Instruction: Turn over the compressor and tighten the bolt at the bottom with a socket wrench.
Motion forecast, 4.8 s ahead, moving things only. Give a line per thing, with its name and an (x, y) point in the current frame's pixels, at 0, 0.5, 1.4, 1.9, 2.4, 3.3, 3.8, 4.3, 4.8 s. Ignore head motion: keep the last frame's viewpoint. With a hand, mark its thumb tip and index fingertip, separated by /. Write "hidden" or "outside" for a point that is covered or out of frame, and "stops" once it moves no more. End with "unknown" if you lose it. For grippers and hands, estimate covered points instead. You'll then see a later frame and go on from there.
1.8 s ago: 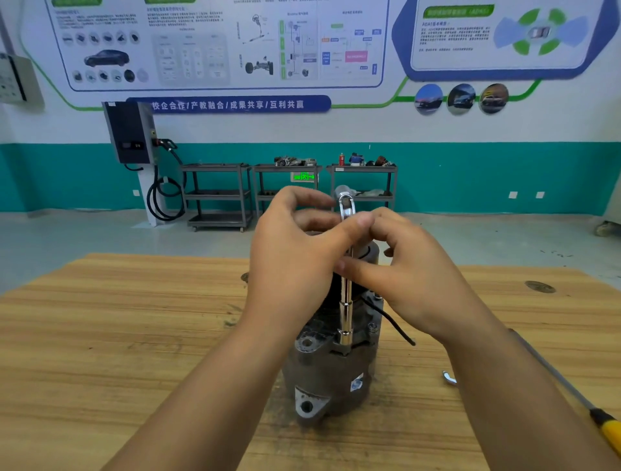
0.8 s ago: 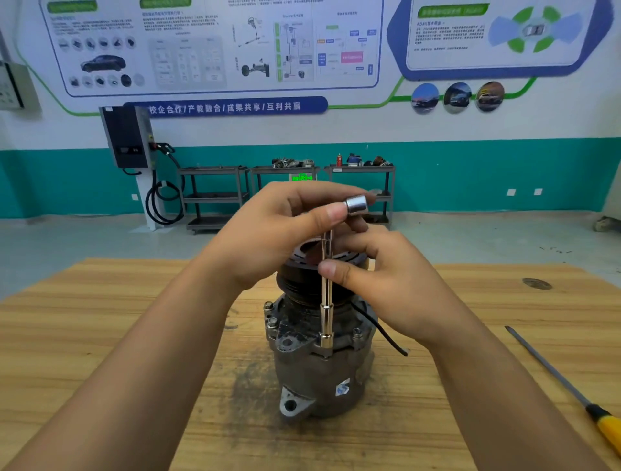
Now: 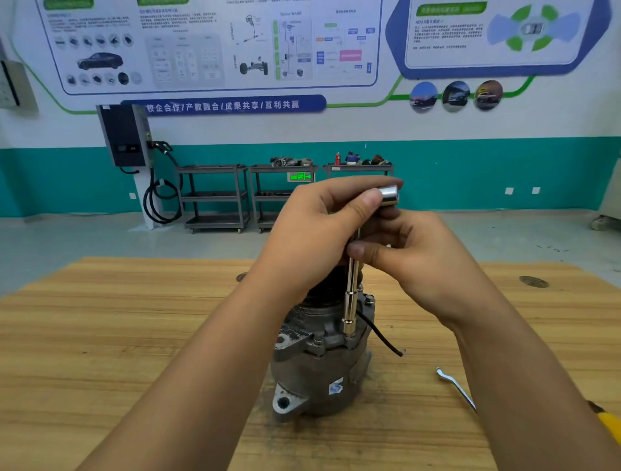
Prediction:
L-shaped chrome socket wrench: (354, 257) (353, 261) (354, 261) (327, 268) (367, 251) (388, 254) (383, 255) stops
left hand: (377, 194)/(403, 172) (368, 199)/(400, 185) (327, 173)/(348, 190) (340, 165)/(355, 185) (398, 170)/(401, 179) (429, 181)/(436, 181) (401, 170)/(400, 182) (392, 162)/(399, 186) (409, 189)/(385, 182)
right hand: (340, 246)/(337, 235) (338, 252)/(332, 238) (341, 250)/(330, 251) (316, 263)/(318, 258) (357, 248)/(356, 233) (377, 242)/(370, 233) (353, 251)/(381, 249) (374, 253)/(365, 240) (363, 257)/(368, 245)

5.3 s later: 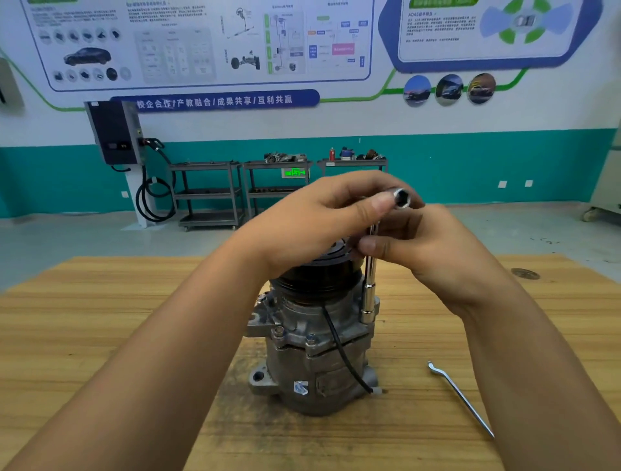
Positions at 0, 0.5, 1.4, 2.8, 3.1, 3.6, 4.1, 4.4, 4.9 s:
L-shaped chrome socket wrench: (372, 251) (366, 248) (368, 250) (368, 249) (363, 257) (391, 235) (371, 246) (388, 245) (376, 247)
left hand: (391, 197)/(416, 203) (356, 170)/(361, 196) (390, 180)/(408, 170) (346, 163)/(364, 179) (356, 153)/(388, 189) (360, 224)/(340, 218) (349, 222)/(343, 223) (346, 222)/(342, 222) (365, 254)/(298, 205)
right hand: (349, 244)/(345, 240) (357, 245)/(346, 235) (361, 241)/(354, 234) (351, 248)/(358, 256) (343, 251)/(343, 247) (383, 225)/(373, 223) (356, 240)/(356, 228) (356, 234)/(355, 225) (358, 240)/(363, 232)

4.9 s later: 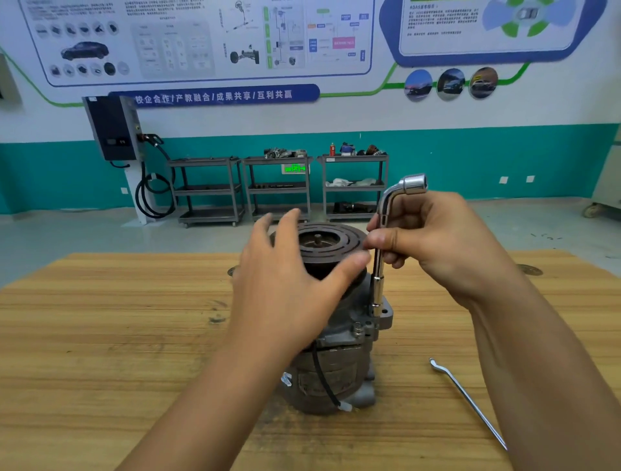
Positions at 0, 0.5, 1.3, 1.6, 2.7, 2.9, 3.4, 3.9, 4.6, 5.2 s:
metal compressor with black pulley: (330, 325) (322, 330) (308, 311) (306, 311) (310, 309) (310, 309) (308, 308) (315, 310) stops
L-shaped chrome socket wrench: (379, 243) (356, 258) (358, 240) (350, 241) (383, 217) (377, 232) (365, 236) (414, 214) (354, 246) (383, 230)
left hand: (368, 250)/(298, 199) (357, 322)/(261, 215) (266, 294)/(262, 261) (299, 363)/(248, 258) (289, 344)/(255, 268) (289, 341)/(253, 269) (324, 329)/(254, 260) (294, 353)/(287, 282) (275, 339)/(263, 278) (312, 355)/(264, 281)
right hand: (360, 235)/(366, 228) (322, 257)/(344, 241) (352, 221)/(343, 223) (343, 219)/(331, 221) (381, 199)/(370, 191) (378, 214)/(364, 210) (355, 223)/(352, 218) (408, 188)/(404, 183) (344, 239)/(337, 231) (380, 214)/(370, 209)

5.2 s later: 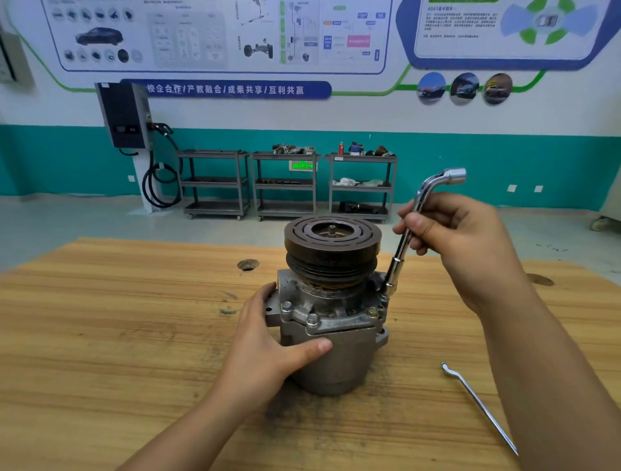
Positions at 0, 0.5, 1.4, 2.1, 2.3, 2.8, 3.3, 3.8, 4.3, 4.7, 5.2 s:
metal compressor with black pulley: (330, 305) (328, 304) (324, 288) (330, 291) (332, 291) (325, 295) stops
L-shaped chrome socket wrench: (408, 231) (388, 238) (440, 200) (389, 229) (372, 234) (351, 236) (340, 243) (388, 217) (386, 233) (383, 237) (375, 238)
left hand: (331, 352)/(280, 276) (325, 348)/(280, 271) (384, 296)/(287, 242) (339, 309)/(285, 231) (325, 315)/(287, 231) (315, 310)/(275, 251) (314, 312)/(280, 255) (336, 317)/(278, 255) (332, 315)/(281, 257) stops
right hand: (405, 215)/(397, 210) (370, 219)/(384, 216) (424, 174)/(447, 180) (382, 207)/(382, 205) (361, 214)/(362, 198) (342, 227)/(336, 214) (318, 231)/(334, 229) (383, 206)/(378, 198) (382, 218)/(377, 214) (376, 225)/(375, 219) (359, 224)/(365, 216)

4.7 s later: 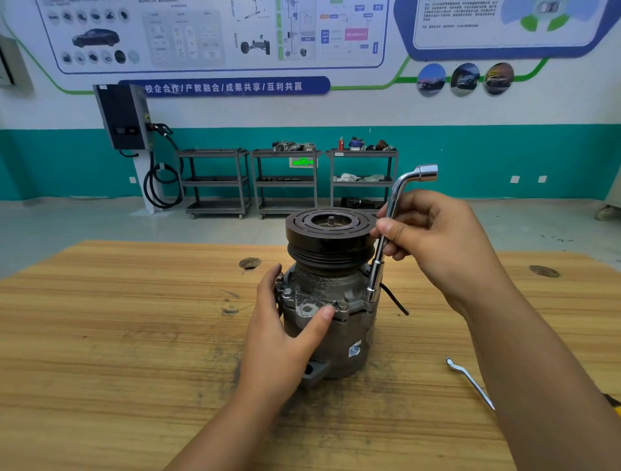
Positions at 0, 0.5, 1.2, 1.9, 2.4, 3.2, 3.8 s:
L-shaped chrome socket wrench: (383, 233) (375, 234) (399, 227) (414, 223) (404, 227) (401, 230) (449, 347)
left hand: (335, 312)/(284, 257) (333, 312)/(283, 257) (290, 304)/(280, 262) (283, 285)/(284, 264) (274, 290)/(286, 271) (272, 289)/(287, 271) (270, 282)/(288, 269)
right hand: (376, 221)/(375, 215) (358, 220)/(365, 211) (393, 216)/(387, 210) (413, 207)/(403, 202) (397, 209)/(386, 207) (392, 210)/(392, 207) (416, 295)/(423, 315)

